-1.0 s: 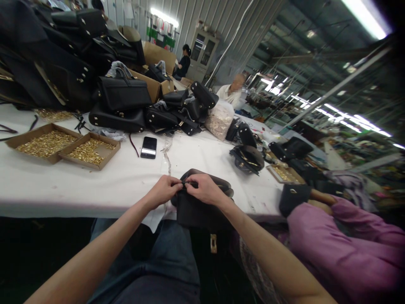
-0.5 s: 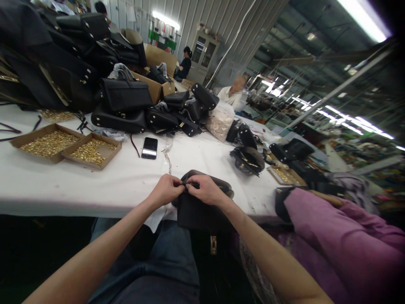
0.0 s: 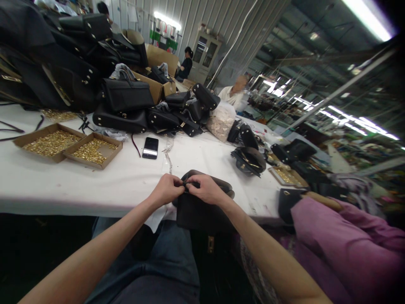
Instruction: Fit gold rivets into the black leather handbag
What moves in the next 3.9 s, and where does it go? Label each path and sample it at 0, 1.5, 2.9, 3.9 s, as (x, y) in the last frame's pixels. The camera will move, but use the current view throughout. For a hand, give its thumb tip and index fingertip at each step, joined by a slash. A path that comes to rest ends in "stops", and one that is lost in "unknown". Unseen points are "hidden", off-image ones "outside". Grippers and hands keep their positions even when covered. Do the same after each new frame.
left hand: (183, 189)/(182, 193) (184, 186)/(184, 190) (192, 189)/(187, 195) (188, 188)/(186, 193)
right hand: (189, 186)/(185, 186) (190, 187)/(185, 185) (196, 190)/(190, 186) (193, 189)/(190, 188)

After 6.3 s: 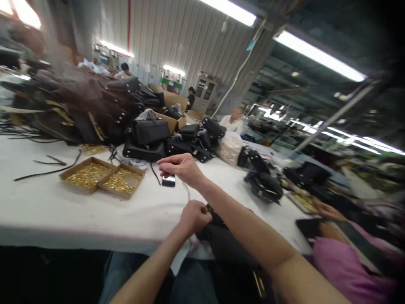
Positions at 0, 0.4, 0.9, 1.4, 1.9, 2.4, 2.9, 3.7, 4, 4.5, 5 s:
black leather handbag with gold clasp: hidden (231, 239) (238, 237) (240, 240) (235, 236) (241, 244) (242, 239) (250, 239) (246, 240) (239, 235) (234, 230)
right hand: (160, 166)/(158, 163) (217, 193)/(215, 190) (211, 197)/(209, 197) (217, 199)/(214, 199) (214, 208)/(212, 209) (216, 211)/(212, 214) (210, 217)/(209, 219) (246, 218)/(241, 216) (233, 217)/(227, 215) (226, 211)/(221, 213) (224, 211)/(220, 213)

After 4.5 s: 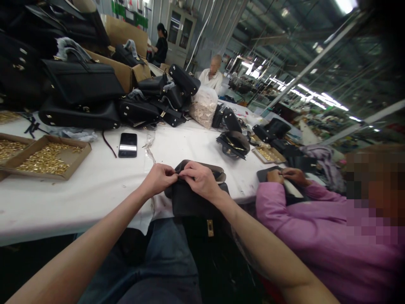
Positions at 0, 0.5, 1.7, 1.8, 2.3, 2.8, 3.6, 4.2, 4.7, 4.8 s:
black leather handbag with gold clasp: (196, 194) (192, 190) (193, 193) (193, 194) (194, 195) (196, 197) (198, 199) (200, 201) stops
left hand: (176, 176)/(175, 183) (176, 174)/(174, 181) (177, 176)/(173, 184) (177, 177)/(173, 184) (176, 178)/(175, 186) (176, 179)/(178, 185) (179, 184)/(178, 183) (176, 190)/(173, 183) (180, 189)/(174, 185) (180, 189)/(175, 184)
right hand: (184, 174)/(179, 177) (183, 174)/(179, 177) (182, 176)/(182, 178) (182, 177)/(183, 175) (182, 178)/(181, 174) (180, 182)/(180, 180) stops

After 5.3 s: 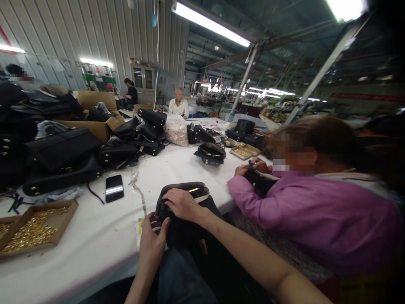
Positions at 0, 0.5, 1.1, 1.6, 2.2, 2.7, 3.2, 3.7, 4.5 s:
black leather handbag with gold clasp: (187, 217) (189, 217) (176, 203) (157, 214) (161, 219) (163, 221) (168, 218) (168, 216) (164, 216)
left hand: (167, 217)/(157, 212) (166, 217)/(156, 214) (133, 225)/(141, 212) (162, 237)/(149, 220) (144, 237)/(131, 224) (138, 231)/(131, 219) (138, 223)/(136, 212) (136, 226)/(135, 213) (147, 227)/(135, 212)
right hand: (165, 203)/(163, 201) (186, 199)/(186, 198) (180, 191)/(181, 179) (174, 215)/(159, 206) (153, 218)/(152, 218) (148, 226)/(146, 228) (155, 217)/(153, 218) (151, 218)/(148, 219) (142, 220)/(136, 220)

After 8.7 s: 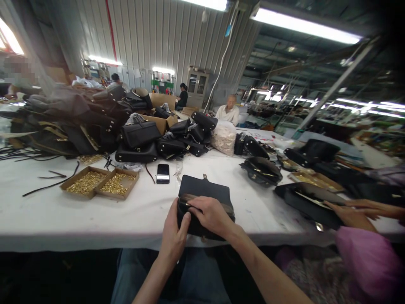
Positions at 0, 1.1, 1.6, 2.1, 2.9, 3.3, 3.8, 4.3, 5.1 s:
black leather handbag with gold clasp: (204, 211) hidden hidden (199, 209) (205, 211) (208, 212) (208, 212) (209, 215) (210, 217)
right hand: (191, 209)/(185, 206) (122, 191)/(120, 189) (116, 184)/(118, 187) (119, 176)/(120, 177) (188, 201)/(185, 205) (186, 209)/(186, 217) (190, 207)/(186, 210) (188, 212)/(186, 216) (189, 221)/(189, 223)

